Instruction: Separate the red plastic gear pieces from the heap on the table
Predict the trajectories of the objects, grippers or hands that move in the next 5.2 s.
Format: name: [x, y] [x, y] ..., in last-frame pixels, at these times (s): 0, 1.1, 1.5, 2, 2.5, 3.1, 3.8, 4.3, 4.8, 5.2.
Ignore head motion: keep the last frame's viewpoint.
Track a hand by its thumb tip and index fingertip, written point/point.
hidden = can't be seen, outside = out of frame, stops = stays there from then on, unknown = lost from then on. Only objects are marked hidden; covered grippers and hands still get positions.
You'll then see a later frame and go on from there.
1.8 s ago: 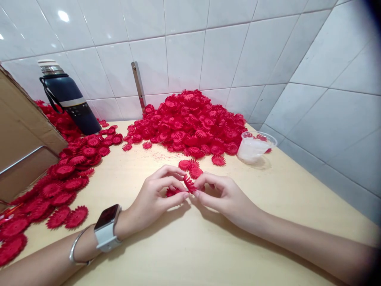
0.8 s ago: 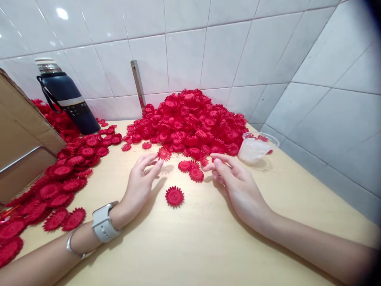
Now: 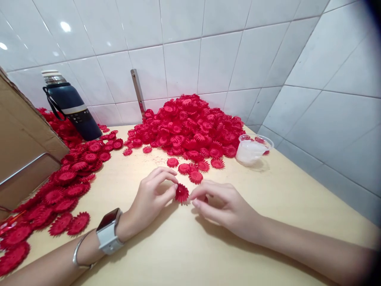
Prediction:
red plastic gear stack: [181, 193] [191, 194] [191, 194] [191, 193] [189, 196] [186, 196] [172, 183] [187, 206] stops
red plastic gear piece: hidden hidden hidden hidden hidden [194, 200] [203, 201] [192, 189] [189, 194] [191, 194]
left hand: [175, 187]/[181, 188] [190, 205]/[193, 191] [191, 203]/[193, 189] [189, 198]/[193, 189] [193, 209]/[190, 206] [178, 192]/[183, 194] [166, 184]/[166, 189] [190, 201]/[188, 189] [189, 202]/[190, 193] [190, 205]/[191, 190]
right hand: [196, 204]/[191, 206] [193, 195]/[197, 200] [194, 198]/[194, 202] [194, 198]/[196, 203] [193, 206]/[199, 213] [201, 205]/[205, 208] [204, 205]/[214, 209] [197, 193]/[202, 200] [194, 199]/[200, 207] [194, 195]/[199, 201]

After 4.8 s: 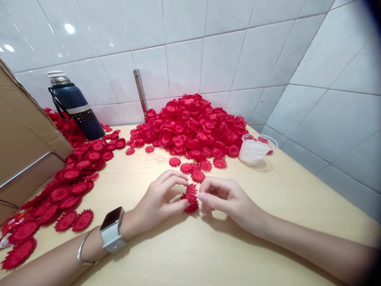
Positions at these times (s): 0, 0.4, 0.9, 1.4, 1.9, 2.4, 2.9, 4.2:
red plastic gear piece: [191, 193] [193, 192] [192, 191] [193, 192] [190, 198] [171, 174] [182, 178] [193, 190]
red plastic gear piece: hidden hidden hidden hidden [192, 199] [195, 187] [207, 168] [207, 168]
left hand: [191, 201]/[192, 191] [192, 204]/[193, 189] [190, 198]/[193, 195] [192, 201]/[194, 200] [186, 197]/[191, 204] [167, 172]/[168, 181] [178, 179]/[181, 183] [191, 200]/[195, 200]
right hand: [197, 198]/[203, 206] [196, 194]/[201, 200] [195, 199]/[194, 203] [194, 199]/[196, 204] [197, 207]/[200, 209] [201, 193]/[207, 195] [205, 175]/[207, 177] [195, 200]/[198, 204]

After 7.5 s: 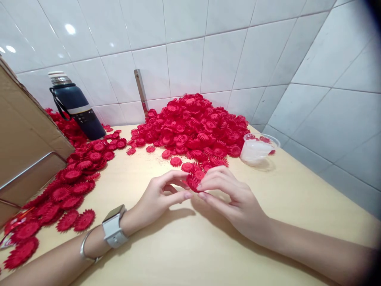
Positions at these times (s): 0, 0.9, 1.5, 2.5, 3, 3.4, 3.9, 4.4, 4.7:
red plastic gear stack: [193, 183] [193, 189] [194, 191] [180, 182] [181, 181] [192, 184] [193, 189] stops
red plastic gear piece: hidden hidden [196, 191] [197, 185] [203, 165] stops
left hand: [192, 195]/[192, 178] [195, 201]/[196, 185] [195, 201]/[195, 181] [172, 183]/[175, 187] [175, 180]/[179, 181] [190, 192]/[193, 185] [191, 196]/[194, 190] [194, 200]/[194, 193] [195, 201]/[195, 199]
right hand: [203, 192]/[199, 195] [196, 195]/[197, 201] [196, 194]/[198, 202] [205, 183]/[211, 189] [212, 173]/[216, 178] [199, 189]/[192, 186] [195, 196]/[197, 197] [196, 192]/[198, 199] [196, 195]/[200, 201]

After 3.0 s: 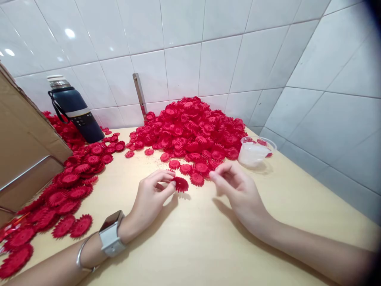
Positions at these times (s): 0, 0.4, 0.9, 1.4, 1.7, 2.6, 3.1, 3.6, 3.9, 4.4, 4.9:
red plastic gear stack: [180, 184] [190, 188] [192, 193] [192, 194] [192, 195] [187, 195] [182, 195] [175, 196] [189, 203] [186, 197] [188, 200]
red plastic gear piece: hidden hidden hidden hidden hidden hidden hidden hidden [195, 212] [198, 201] [204, 199]
left hand: [174, 184]/[177, 185] [189, 196]/[192, 189] [189, 200]/[193, 194] [193, 204]/[193, 197] [193, 205]/[194, 203] [176, 196]/[181, 201] [172, 200]/[170, 204] [169, 194]/[166, 202] [178, 200]/[180, 204] [185, 201]/[185, 207] [187, 204]/[198, 209]
right hand: [210, 176]/[214, 181] [197, 193]/[190, 190] [194, 200]/[195, 201] [194, 196]/[196, 204] [195, 199]/[199, 205] [199, 189]/[205, 196] [204, 183]/[208, 189] [206, 179]/[209, 185] [194, 211]/[210, 204] [199, 203]/[209, 210] [200, 203]/[203, 211]

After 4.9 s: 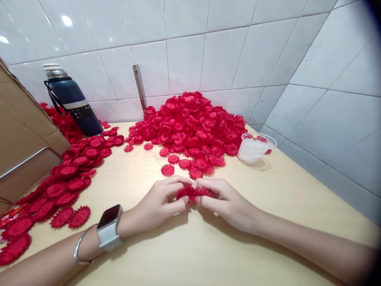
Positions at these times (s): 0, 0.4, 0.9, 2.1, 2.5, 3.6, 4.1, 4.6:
red plastic gear stack: [186, 194] [186, 205] stops
red plastic gear piece: [202, 193] [202, 178] [195, 188] [200, 175] [214, 180] stops
red plastic gear piece: hidden hidden [190, 189] [169, 170] [165, 165] stops
left hand: [185, 197]/[196, 202] [186, 205]/[188, 211] [187, 188]/[191, 200] [169, 171]/[169, 179] [170, 171]/[171, 170] [169, 171]/[173, 171] [171, 171]/[174, 172] [179, 181]/[181, 182]
right hand: [198, 197]/[201, 204] [197, 184]/[198, 183] [192, 195]/[185, 186] [203, 175]/[201, 167] [198, 186]/[195, 181] unknown

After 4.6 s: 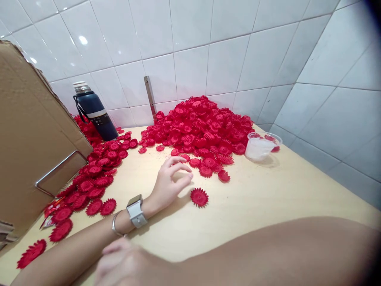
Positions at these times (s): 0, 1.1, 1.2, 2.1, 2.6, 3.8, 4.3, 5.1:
red plastic gear stack: [199, 197] [201, 181] [202, 182] [203, 183] [203, 183] [202, 185] [203, 180] [204, 186]
left hand: [191, 175]/[193, 176] [202, 189]/[204, 180] [201, 188]/[204, 181] [203, 189]/[206, 185] [204, 191]/[206, 188] [204, 191]/[206, 178] [199, 186]/[195, 187] [199, 190]/[204, 198]
right hand: outside [207, 186]/[203, 192] [205, 183]/[205, 188] [207, 181]/[208, 188] [207, 183]/[208, 188] [206, 184]/[207, 191] [207, 184]/[210, 189] [203, 193]/[213, 197]

